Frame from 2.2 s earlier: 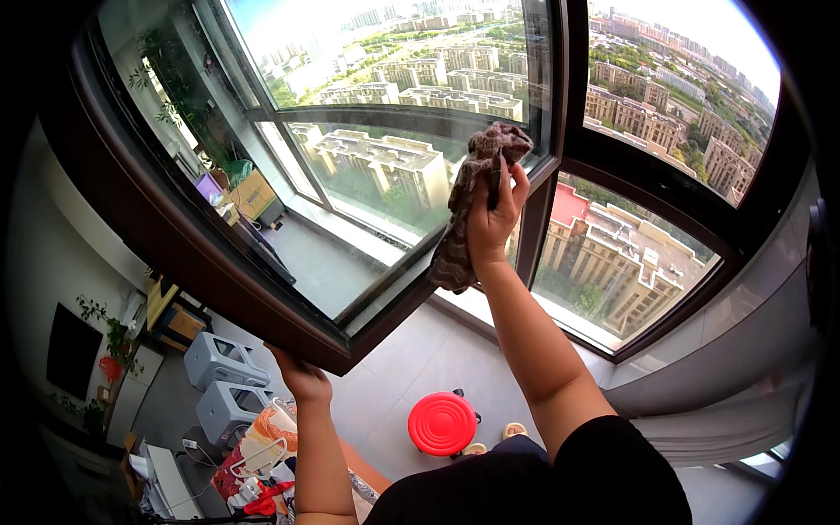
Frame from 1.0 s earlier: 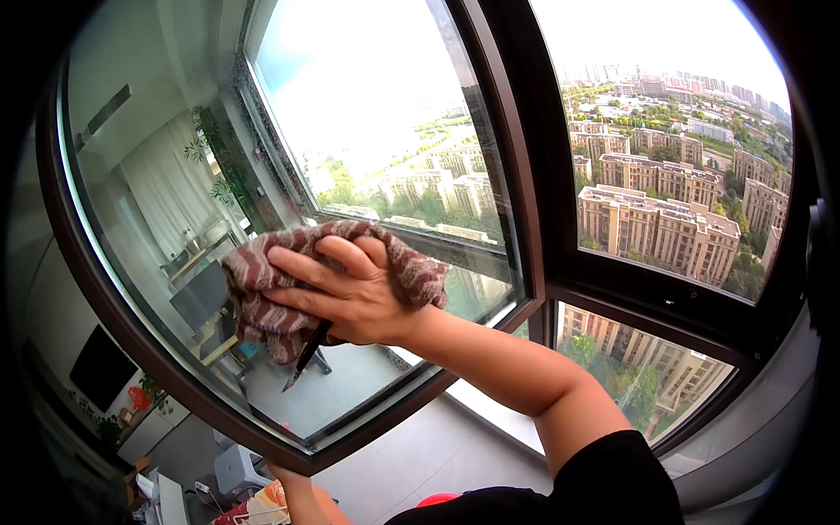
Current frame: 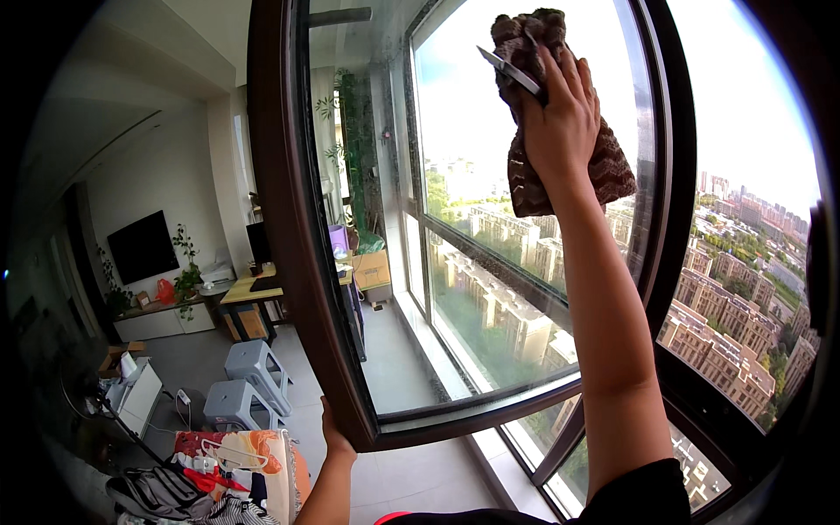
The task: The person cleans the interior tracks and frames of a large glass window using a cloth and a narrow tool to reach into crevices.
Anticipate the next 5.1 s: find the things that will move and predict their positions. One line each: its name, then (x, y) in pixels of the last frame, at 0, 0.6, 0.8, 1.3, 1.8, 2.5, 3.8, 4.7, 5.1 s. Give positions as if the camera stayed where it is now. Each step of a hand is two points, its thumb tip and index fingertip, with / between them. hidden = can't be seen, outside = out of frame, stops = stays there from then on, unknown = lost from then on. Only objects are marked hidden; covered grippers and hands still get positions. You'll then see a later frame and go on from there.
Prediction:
brown zigzag-patterned cloth: (551, 115) (409, 359) (419, 375) (495, 272) (425, 407) (585, 384) (666, 379) (678, 395) (599, 338)
narrow black utility knife: (514, 74) (399, 406) (414, 422) (436, 244) (405, 450) (577, 399) (658, 388) (716, 397) (596, 376)
brown-framed glass window sash: (459, 210) (490, 215) (493, 224) (481, 302) (445, 298) (445, 282) (490, 298) (514, 290) (512, 251)
left hand: (319, 399)/(342, 388) (334, 385)/(360, 371) (333, 383)/(360, 374) (329, 374)/(356, 369) (315, 371)/(328, 360) (283, 373)/(300, 362) (492, 403)/(500, 415) (519, 360)/(546, 364) (530, 338)/(542, 334)
right hand: (524, 85)/(540, 45) (405, 377)/(382, 364) (419, 386)/(394, 378) (455, 226)/(443, 194) (416, 421)/(400, 416) (587, 391)/(592, 375) (665, 393)/(671, 378) (696, 389)/(693, 381) (589, 349)/(607, 334)

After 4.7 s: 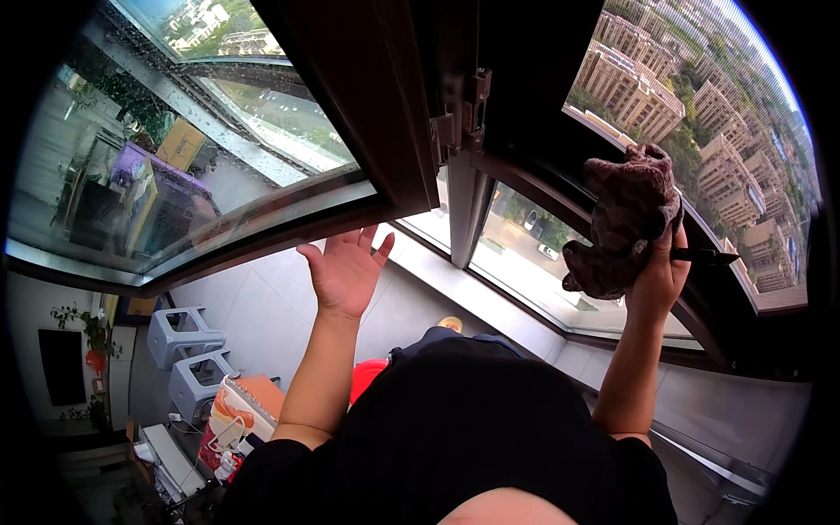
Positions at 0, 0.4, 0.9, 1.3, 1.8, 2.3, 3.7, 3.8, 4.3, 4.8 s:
brown zigzag-patterned cloth: (623, 220) (407, 154) (447, 155) (424, 234) (384, 273) (266, 250) (581, 271) (600, 276) (593, 224) (545, 225)
narrow black utility knife: (700, 255) (431, 247) (487, 248) (453, 254) (523, 276) (617, 279) (720, 275) (742, 278) (693, 224) (549, 175)
brown-framed glass window sash: (210, 144) (150, 109) (139, 95) (155, 115) (181, 136) (206, 135) (202, 113) stops
left hand: (287, 248)/(347, 204) (272, 212)/(308, 166) (272, 205)/(309, 159) (263, 208)/(308, 173) (358, 252)/(391, 239) (242, 225)/(259, 194) (486, 247)/(523, 241) (475, 245)/(517, 244) (534, 219)/(513, 175) (500, 242)/(500, 217)
right hand: (661, 222)/(650, 196) (395, 182)/(423, 139) (445, 188)/(465, 154) (438, 244)/(435, 221) (474, 254)/(450, 226) (589, 253)/(565, 249) (668, 267)/(662, 256) (692, 255)/(686, 242) (672, 228)/(687, 197) (585, 197)/(582, 177)

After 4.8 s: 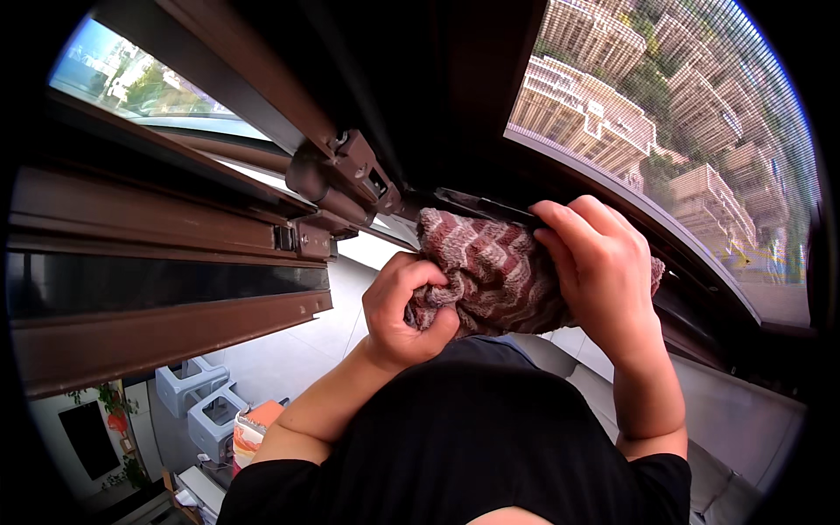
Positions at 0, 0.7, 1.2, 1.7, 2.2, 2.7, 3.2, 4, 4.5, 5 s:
brown zigzag-patterned cloth: (499, 273) (492, 269) (487, 267) (486, 264) (483, 264) (487, 265) (489, 269) (481, 267) stops
narrow black utility knife: (496, 210) (474, 209) (470, 205) (472, 205) (472, 205) (492, 211) (506, 216) (471, 204) (468, 200) (472, 194)
left hand: (446, 301)/(438, 277) (457, 289)/(461, 272) (457, 281)/(456, 262) (465, 277)/(457, 251) (462, 278)/(458, 256) (467, 274)/(463, 248) (459, 275)/(459, 256) (456, 273)/(456, 247) (463, 271)/(455, 238) (463, 270)/(459, 245)
right hand: (549, 232)/(542, 207) (547, 243)/(518, 201) (538, 245)/(513, 207) (538, 246)/(515, 210) (540, 249)/(518, 212) (553, 241)/(535, 216) (565, 244)/(543, 218) (534, 233)/(511, 207) (528, 240)/(507, 206) (529, 233)/(508, 204)

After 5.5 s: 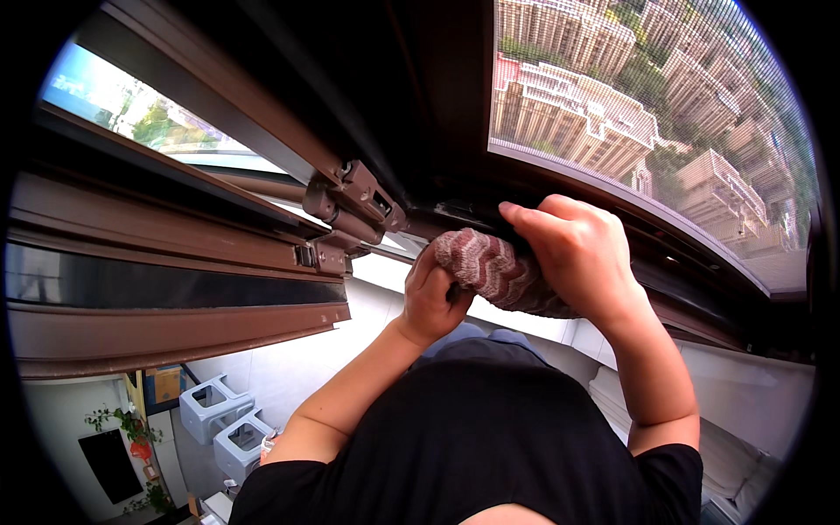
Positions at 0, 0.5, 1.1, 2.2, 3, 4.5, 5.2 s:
brown zigzag-patterned cloth: (495, 272) (498, 271) (494, 269) (481, 269) (489, 281) (651, 292) (593, 272)
narrow black utility knife: (478, 213) (473, 214) (478, 213) (517, 204) (635, 274) (693, 275) (601, 252)
right hand: (531, 231)/(513, 216) (528, 231)/(508, 216) (530, 232)/(508, 198) (565, 246)/(551, 217) (655, 303)/(657, 286) (690, 290)/(708, 272) (634, 269)/(637, 242)

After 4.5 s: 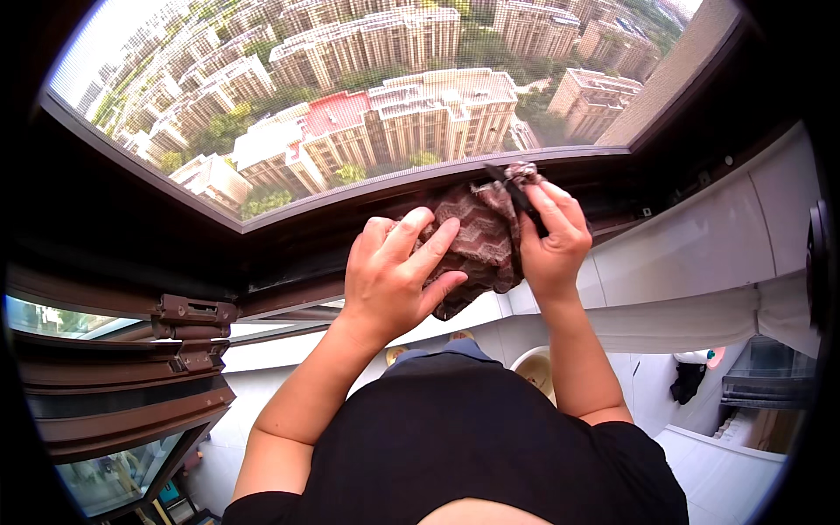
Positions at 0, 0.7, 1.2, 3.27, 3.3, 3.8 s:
brown zigzag-patterned cloth: (472, 243) (394, 265) (472, 239) (503, 232) (506, 229) (545, 219)
narrow black utility knife: (517, 197) (390, 244) (548, 192) (539, 217) (544, 215) (589, 201)
left hand: (451, 274)/(447, 226) (336, 278)/(336, 255) (416, 264)/(421, 236) (489, 246)/(476, 205) (496, 246)/(481, 204) (542, 254)/(519, 199)
right hand: (526, 211)/(529, 183) (438, 236)/(419, 214) (563, 202)/(555, 179) (564, 215)/(557, 181) (568, 213)/(561, 181) (593, 203)/(591, 173)

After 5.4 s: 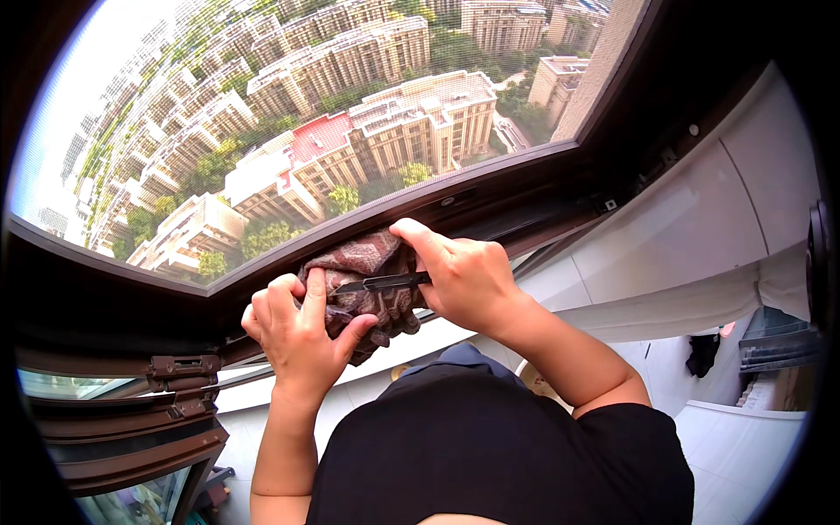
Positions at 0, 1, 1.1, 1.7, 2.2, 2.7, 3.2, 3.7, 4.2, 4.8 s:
brown zigzag-patterned cloth: (365, 291) (530, 221) (534, 219) (495, 225) (479, 237) (444, 254) (475, 243) (501, 230) (478, 226) (563, 208)
narrow black utility knife: (385, 282) (558, 201) (557, 201) (573, 187) (499, 213) (442, 253) (521, 225) (547, 222) (613, 273) (614, 264)
left hand: (374, 317)/(313, 271) (534, 260)/(513, 202) (535, 257)/(532, 208) (533, 279)/(519, 228) (487, 298)/(483, 232) (459, 311)/(440, 266) (493, 301)/(482, 241) (520, 292)/(510, 215) (535, 261)/(543, 210) (554, 145)/(551, 138)
right hand: (425, 274)/(402, 226) (572, 214)/(579, 164) (574, 217)/(580, 166) (571, 212)/(571, 173) (526, 230)/(535, 202) (478, 259)/(478, 229) (540, 234)/(551, 202) (544, 225)/(569, 197) (599, 263)/(612, 247) (591, 253)/(597, 233)

